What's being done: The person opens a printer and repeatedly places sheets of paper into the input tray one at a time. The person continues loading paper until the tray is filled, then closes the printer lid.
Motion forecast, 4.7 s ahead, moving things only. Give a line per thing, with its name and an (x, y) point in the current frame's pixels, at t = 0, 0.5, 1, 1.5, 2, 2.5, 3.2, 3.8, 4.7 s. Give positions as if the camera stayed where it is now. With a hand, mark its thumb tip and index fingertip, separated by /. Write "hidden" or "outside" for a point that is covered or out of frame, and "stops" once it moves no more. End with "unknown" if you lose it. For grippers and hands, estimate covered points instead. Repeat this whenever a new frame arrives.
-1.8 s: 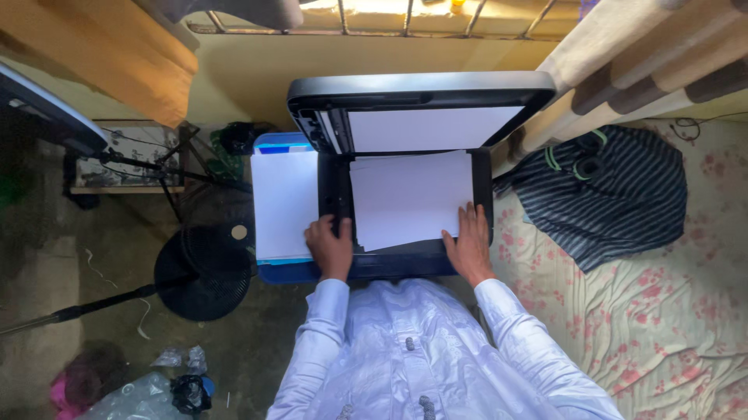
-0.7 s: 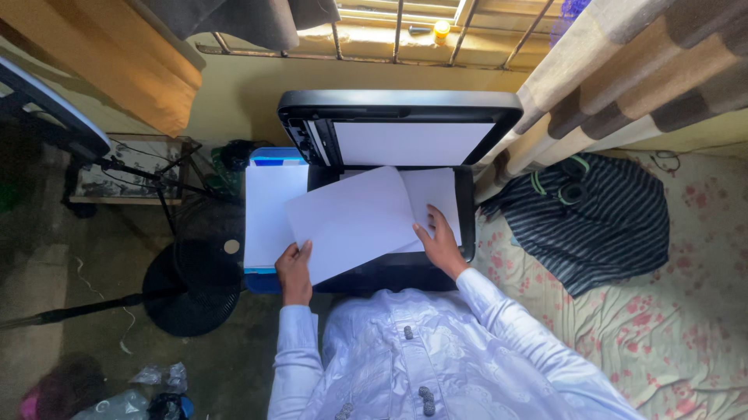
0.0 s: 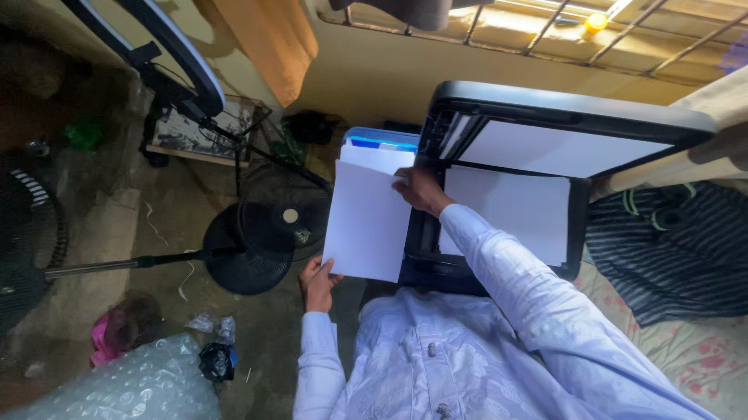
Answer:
white paper sheet: (368, 222) (370, 197) (369, 202) (369, 202) (369, 202) (369, 202) hidden hidden hidden
white paper sheet: (506, 215) (506, 215) (506, 215) (506, 215) (506, 225) (445, 240) (370, 218) (363, 202) (382, 192)
left hand: (332, 259)/(330, 256) (338, 232)/(336, 227) (354, 229)/(341, 217) (464, 241)/(443, 217) (467, 230)/(459, 224) (399, 267)/(396, 259) (339, 255)/(332, 246) (345, 233)/(319, 215) (340, 225)/(310, 207)
right hand: (395, 186)/(395, 181) (375, 201)/(375, 180) (435, 239)/(439, 221) (522, 259)/(551, 234) (528, 267)/(553, 239) (522, 246)/(512, 248) (387, 194)/(382, 188) (387, 167)/(386, 163) (440, 249)/(440, 236)

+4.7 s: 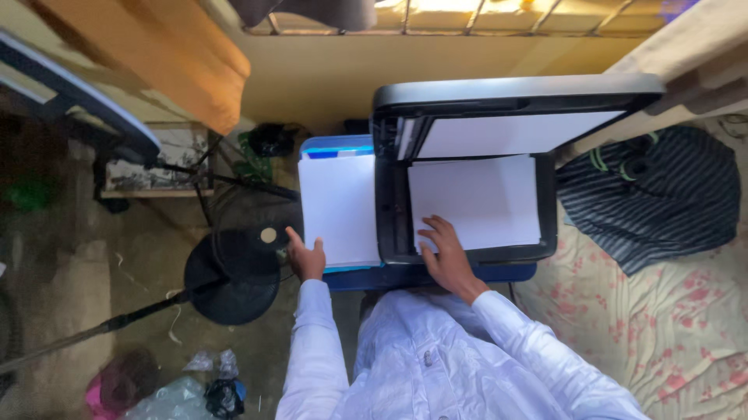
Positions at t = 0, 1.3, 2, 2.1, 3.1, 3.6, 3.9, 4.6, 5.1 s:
white paper sheet: (475, 204) (443, 231) (329, 246) (331, 235) (337, 210) stops
white paper sheet: hidden (483, 194) (483, 194) (483, 194) (483, 194) (483, 194) (483, 194) (461, 202) (417, 222)
left hand: (320, 239)/(286, 227) (399, 257)/(396, 269) (296, 286)/(294, 279) (302, 281)/(298, 273) (307, 264)/(294, 273) (426, 216)/(398, 199) (437, 202)/(412, 193) (429, 199)/(421, 200) (375, 234)/(373, 240)
right hand: (422, 246)/(420, 233) (513, 232)/(527, 208) (381, 205)/(373, 198) (370, 191)/(362, 180) (392, 249)/(388, 230) (512, 236)/(534, 207) (514, 239)/(533, 208) (512, 238)/(534, 207) (497, 226)/(524, 200)

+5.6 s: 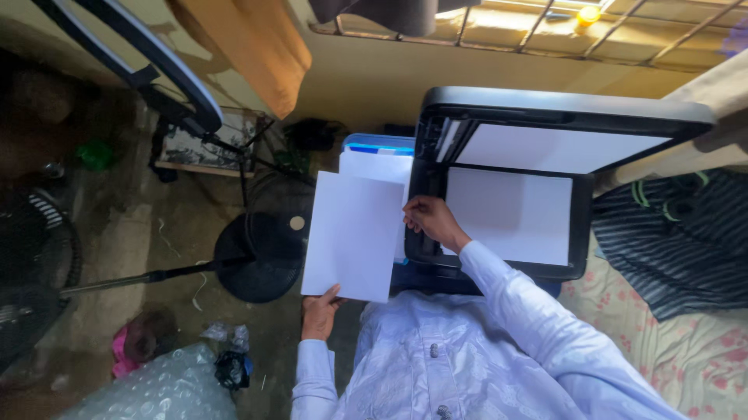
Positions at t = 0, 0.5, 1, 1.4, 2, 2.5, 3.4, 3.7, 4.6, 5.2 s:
white paper sheet: (353, 237) (365, 208) (363, 207) (382, 199) (382, 199) (382, 199) (382, 199) hidden hidden hidden
white paper sheet: (510, 216) (510, 216) (510, 216) (510, 216) (504, 218) (492, 233) (351, 237) (368, 209) (368, 200) (368, 200)
left hand: (338, 286)/(334, 277) (357, 250)/(351, 245) (355, 247)/(353, 265) (420, 229)/(410, 229) (472, 208)/(454, 197) (449, 231)/(443, 226) (326, 270)/(326, 270) (344, 240)/(337, 239) (372, 239)/(355, 233) (463, 221)/(438, 206)
right hand: (407, 210)/(404, 213) (370, 228)/(372, 218) (392, 262)/(390, 253) (525, 257)/(535, 242) (536, 266)/(552, 236) (545, 249)/(569, 225) (388, 205)/(388, 190) (377, 228)/(377, 204) (471, 258)/(480, 234) (527, 260)/(548, 230)

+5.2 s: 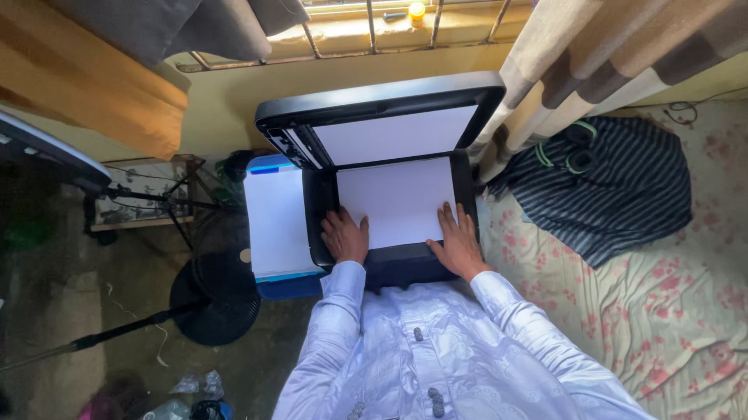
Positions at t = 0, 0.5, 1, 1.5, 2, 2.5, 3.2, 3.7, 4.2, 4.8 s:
white paper sheet: (396, 203) (396, 203) (383, 218) (288, 253) (244, 231) (259, 217) (269, 209) stops
white paper sheet: hidden hidden (370, 196) (370, 196) (370, 196) (370, 196) (370, 196) (403, 200) (349, 225) (233, 251)
left hand: (365, 217)/(340, 208) (357, 212)/(337, 206) (331, 237)/(329, 238) (262, 290)/(260, 284) (247, 271)/(245, 267) (272, 254)/(270, 252) (356, 206)/(335, 198) (355, 197)/(346, 200) (306, 249)/(306, 246) (248, 292)/(243, 288)
right hand: (429, 241)/(442, 208) (432, 244)/(440, 210) (417, 224)/(434, 195) (333, 226)/(337, 227) (270, 204)/(270, 185) (285, 252)/(282, 239) (428, 236)/(448, 205) (429, 241)/(442, 208) (412, 225)/(411, 220) (292, 216)/(299, 199)

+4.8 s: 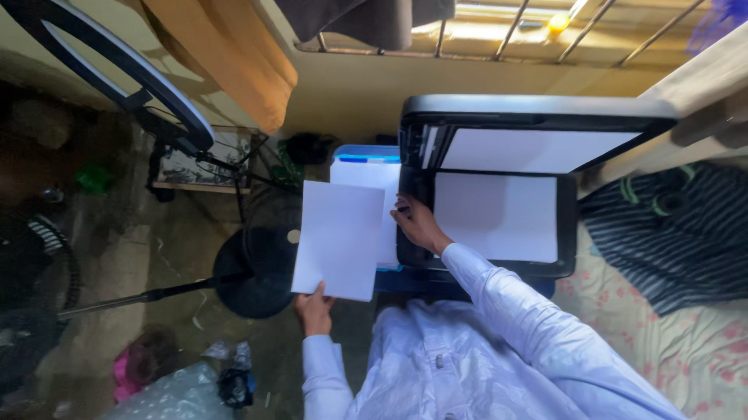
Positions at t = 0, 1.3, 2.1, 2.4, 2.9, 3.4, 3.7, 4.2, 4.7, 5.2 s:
white paper sheet: (340, 239) (383, 200) (383, 200) (383, 200) (383, 200) (383, 200) hidden hidden hidden hidden
white paper sheet: (497, 217) (497, 217) (507, 213) (496, 222) (394, 248) (348, 224) (357, 210) (375, 204) stops
white paper sheet: hidden hidden hidden (502, 211) (502, 211) (502, 211) (502, 211) (502, 211) (502, 211) (477, 217)
left hand: (323, 280)/(317, 275) (417, 218)/(409, 218) (457, 196)/(447, 191) (434, 215)/(432, 213) (353, 288)/(348, 285) (338, 263)/(330, 260) (347, 251)/(340, 244) (345, 262)/(333, 266) (451, 207)/(431, 191) (446, 200)/(428, 188)
right hand: (391, 212)/(397, 194) (531, 243)/(549, 222) (536, 245)/(553, 216) (539, 232)/(566, 206) (438, 212)/(436, 214) (377, 233)/(379, 208) (378, 240)/(377, 224) (469, 246)/(478, 227) (509, 243)/(534, 215) (511, 248)/(533, 217)

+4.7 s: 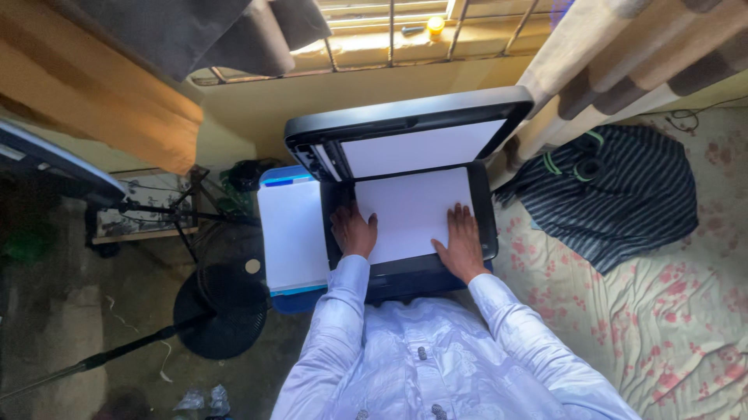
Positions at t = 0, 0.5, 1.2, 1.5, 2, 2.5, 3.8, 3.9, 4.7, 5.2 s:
white paper sheet: (415, 215) (418, 217) (345, 260) (292, 283) (276, 238) (283, 225) (283, 225) (283, 225) (283, 225) hidden
white paper sheet: hidden hidden (428, 210) (428, 210) (428, 210) (428, 210) (395, 237) (373, 244) (299, 261) (306, 229)
left hand: (374, 216)/(353, 203) (370, 210)/(352, 201) (298, 289)/(290, 283) (284, 326)/(278, 317) (286, 276)/(274, 273) (275, 275)/(264, 286) (352, 247)/(349, 241) (332, 265)/(327, 256) (280, 304)/(275, 303) (294, 267)/(279, 265)
right hand: (435, 240)/(452, 209) (436, 245)/(450, 211) (405, 237)/(404, 237) (337, 234)/(339, 231) (332, 253)/(333, 229) (372, 249)/(376, 228) (450, 227)/(464, 203) (442, 226)/(438, 224) (311, 229)/(315, 222) (307, 252)/(305, 232)

